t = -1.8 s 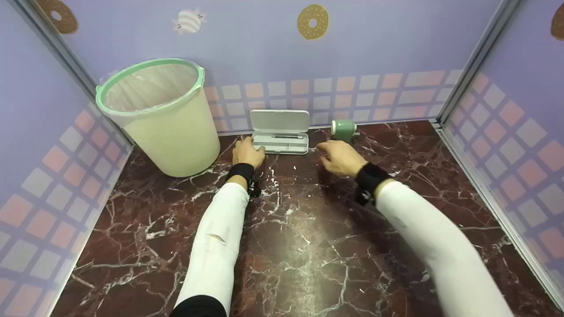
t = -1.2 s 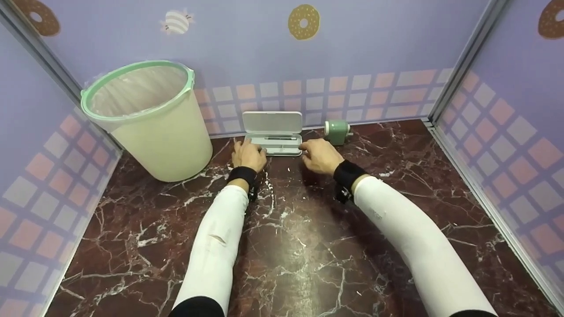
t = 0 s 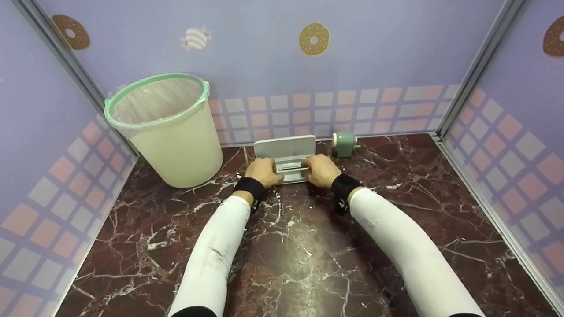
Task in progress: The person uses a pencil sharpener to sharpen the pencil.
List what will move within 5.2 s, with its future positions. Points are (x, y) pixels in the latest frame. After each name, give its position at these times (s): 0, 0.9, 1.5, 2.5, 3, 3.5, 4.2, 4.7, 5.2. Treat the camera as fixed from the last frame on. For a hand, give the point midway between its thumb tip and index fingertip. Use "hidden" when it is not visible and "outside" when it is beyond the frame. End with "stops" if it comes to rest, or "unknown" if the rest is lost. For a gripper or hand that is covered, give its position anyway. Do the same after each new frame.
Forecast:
white hinged pencil case: (287, 159) (293, 170) (295, 181) (292, 192) (293, 199) (291, 209) (291, 217) stops
short black pencil: (292, 168) (293, 181) (296, 190) (291, 192) (298, 187) (300, 191) (299, 190) (301, 187) (303, 185)
left hand: (275, 171) (275, 181) (275, 191) (274, 204) (274, 212) (271, 222) (287, 216) (300, 197) (296, 195)
right hand: (303, 167) (304, 175) (305, 185) (302, 193) (304, 192) (305, 195) (302, 196) (300, 194) (296, 190)

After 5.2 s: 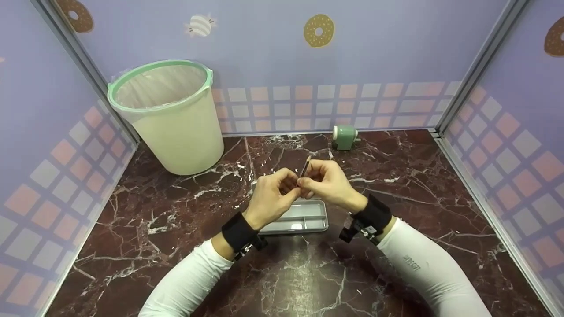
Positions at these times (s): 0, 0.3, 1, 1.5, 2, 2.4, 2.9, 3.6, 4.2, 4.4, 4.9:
short black pencil: (304, 173) (305, 174) (301, 178) (301, 179) (297, 186) (296, 190) (296, 196) stops
left hand: (297, 184) (299, 183) (294, 181) (292, 188) (288, 192) (289, 193) (288, 199) stops
right hand: (297, 179) (300, 178) (305, 173) (312, 169) (340, 137) (346, 135) (347, 135) (342, 135) (335, 136) (337, 134) (340, 134)

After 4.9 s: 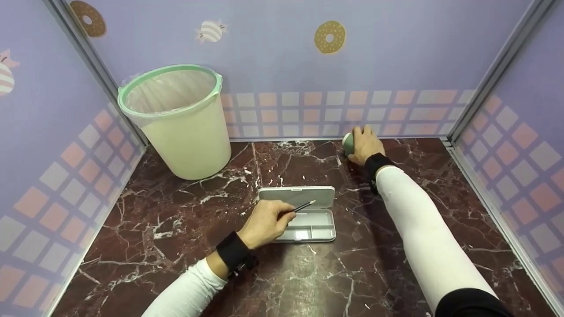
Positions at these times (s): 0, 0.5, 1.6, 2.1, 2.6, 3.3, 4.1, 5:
short black pencil: (300, 208) (302, 206) (307, 208) (307, 210) (312, 211) (328, 221) (329, 218) (337, 217)
green hand-crank pencil sharpener: (349, 144) (347, 149) (354, 158) (366, 180) (365, 209) (364, 222) stops
left hand: (292, 210) (294, 209) (299, 210) (299, 212) (305, 213) (318, 222) (317, 219) (326, 217)
right hand: (349, 142) (345, 146) (349, 155) (359, 177) (358, 205) (355, 219) stops

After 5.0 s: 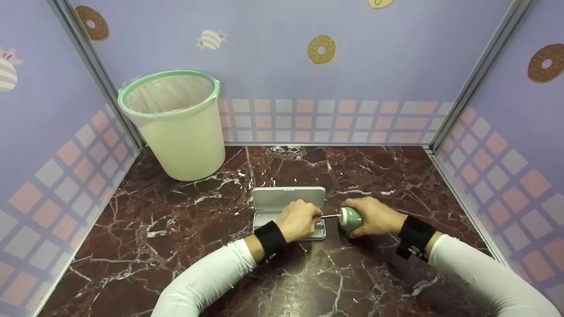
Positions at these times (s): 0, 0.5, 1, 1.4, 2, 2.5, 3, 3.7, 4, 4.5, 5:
short black pencil: (327, 217) (327, 217) (328, 218) (331, 217) (333, 216) (335, 216) (335, 215) (337, 215) stops
left hand: (316, 217) (316, 216) (316, 219) (324, 216) (320, 216) (317, 216) (318, 216) (322, 215) (322, 214) (323, 214) (327, 215)

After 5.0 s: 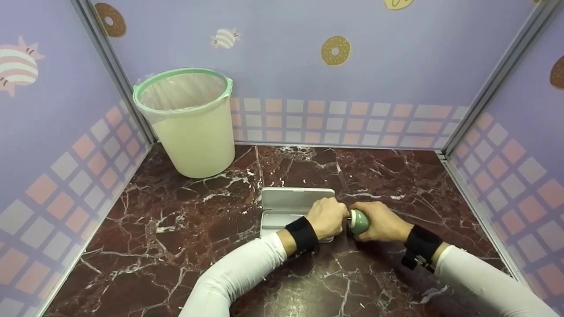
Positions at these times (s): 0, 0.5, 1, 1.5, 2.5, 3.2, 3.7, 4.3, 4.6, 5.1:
green hand-crank pencil sharpener: (359, 222) (359, 222) (360, 221) (372, 222) stops
left hand: (336, 217) (337, 217) (342, 215) (366, 220) (361, 223) stops
right hand: (351, 223) (350, 222) (348, 219) (367, 221) (393, 232) (392, 223) (391, 215) (383, 213) (383, 223) (380, 227)

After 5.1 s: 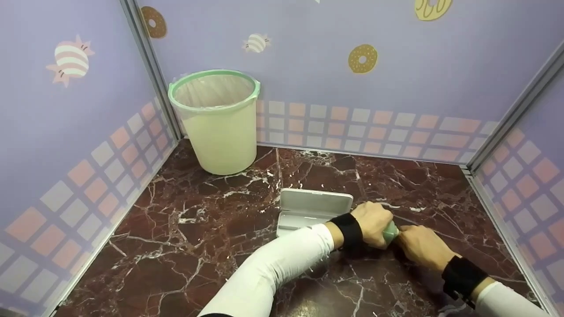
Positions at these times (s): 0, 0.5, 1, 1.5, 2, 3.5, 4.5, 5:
right hand: (397, 238) (397, 247) (401, 249) (406, 231) (401, 216) (397, 241) (405, 240) (406, 226)

